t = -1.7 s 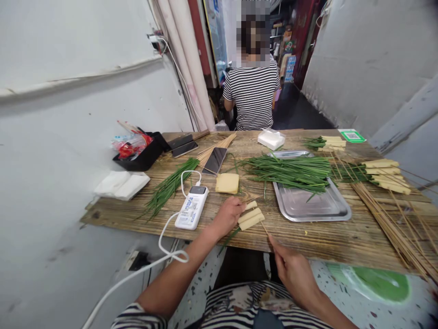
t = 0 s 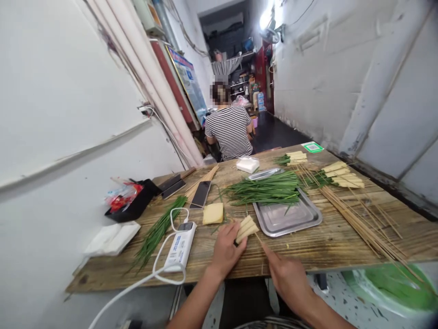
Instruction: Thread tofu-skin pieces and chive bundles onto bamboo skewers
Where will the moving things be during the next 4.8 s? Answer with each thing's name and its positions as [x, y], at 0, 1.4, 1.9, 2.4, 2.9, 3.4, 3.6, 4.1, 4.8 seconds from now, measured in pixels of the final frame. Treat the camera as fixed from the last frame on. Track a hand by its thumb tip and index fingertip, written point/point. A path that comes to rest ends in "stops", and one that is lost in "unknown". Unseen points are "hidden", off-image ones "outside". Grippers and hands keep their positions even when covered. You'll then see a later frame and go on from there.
bamboo skewer with tofu-skin chive rolls: [246, 229] [290, 215] stops
tofu-skin sheet: hidden [203, 213] [213, 200] [223, 235] [229, 237] stops
left hand: [245, 237]/[244, 224] [222, 235]/[221, 255] [211, 234]/[214, 252] [234, 260]/[236, 246] [228, 255]/[229, 244] stops
right hand: [277, 262]/[263, 244] [213, 217]/[216, 221] [223, 188]/[226, 194] unknown

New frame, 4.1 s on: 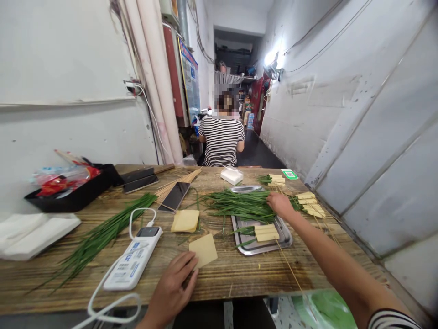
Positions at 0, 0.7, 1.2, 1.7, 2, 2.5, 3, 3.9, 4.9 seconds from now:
small bundle of chives: hidden [263, 192] [249, 201] [257, 253] [250, 267] [252, 267] [253, 272] [233, 267] [238, 240]
left hand: [194, 270]/[200, 259] [193, 271]/[200, 259] [223, 239]/[233, 225] [264, 251]/[261, 270] [267, 259]/[268, 266] [269, 259]/[271, 263] [271, 265]/[269, 274] [254, 260]/[250, 270] [242, 244]/[239, 256]
right hand: [268, 202]/[270, 205] [279, 195]/[277, 198] [273, 200]/[267, 199] [276, 257]/[259, 246] [298, 249]/[290, 223] [282, 253]/[271, 231] [280, 258]/[271, 234] [263, 250]/[260, 251] [266, 225]/[270, 235]

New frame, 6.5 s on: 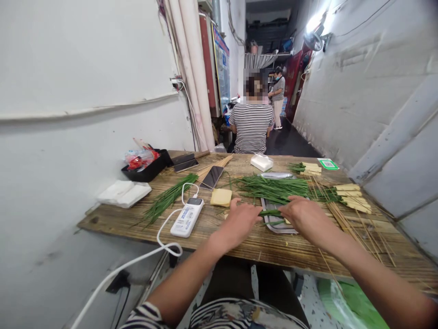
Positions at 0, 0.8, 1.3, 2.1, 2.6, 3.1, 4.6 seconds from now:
small bundle of chives: [264, 213] [266, 212] [259, 228] [248, 240] [242, 243] [256, 216] [234, 229]
left hand: [261, 218]/[265, 213] [261, 211]/[264, 218] [267, 205]/[271, 211] [270, 223]/[269, 230] [271, 234]/[270, 236] [258, 213]/[257, 224] [247, 223]/[242, 230]
right hand: [287, 211]/[287, 222] [281, 219]/[278, 227] [259, 222]/[255, 231] [270, 225]/[264, 225] [275, 238]/[265, 234] [282, 213]/[277, 216] [242, 224]/[240, 228]

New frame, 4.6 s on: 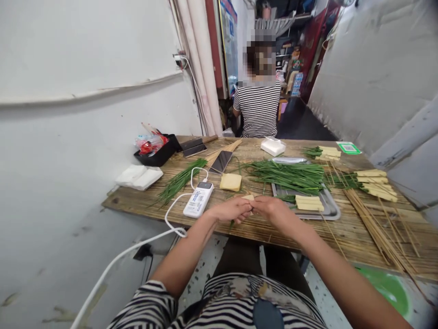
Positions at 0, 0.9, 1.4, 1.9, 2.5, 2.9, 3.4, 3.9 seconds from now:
left hand: [258, 207]/[253, 214] [245, 209]/[249, 211] [246, 210]/[249, 213] [246, 209]/[249, 212] [245, 213]/[249, 213] [244, 210]/[247, 213] stops
right hand: [252, 208]/[250, 212] [251, 207]/[249, 212] [261, 202]/[256, 202] [251, 212]/[251, 216] [250, 211]/[252, 213] [250, 211]/[248, 211] [250, 212]/[247, 216] [251, 211]/[246, 212]

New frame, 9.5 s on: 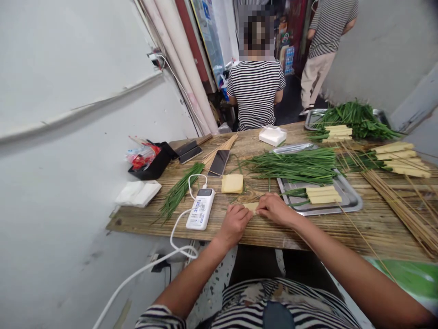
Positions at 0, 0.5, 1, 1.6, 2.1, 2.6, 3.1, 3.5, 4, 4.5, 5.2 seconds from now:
bamboo skewer with tofu-skin chive rolls: [324, 195] [324, 195] [324, 195] [324, 195] [324, 195] [324, 195] [324, 195] [324, 195] [332, 196] [301, 207] [264, 221]
left hand: [250, 217]/[254, 214] [251, 215]/[254, 214] [251, 212]/[253, 214] [250, 213]/[252, 213] [252, 208]/[252, 214] [249, 206]/[251, 208] [250, 208]/[253, 205] [252, 208]/[255, 208] stops
right hand: [257, 211]/[258, 215] [257, 211]/[259, 212] [255, 214]/[256, 215] [252, 209]/[258, 214] [256, 216]/[252, 211] [255, 210]/[253, 208] [254, 206]/[251, 206] [347, 235]/[345, 218] [379, 250]/[371, 225] unknown

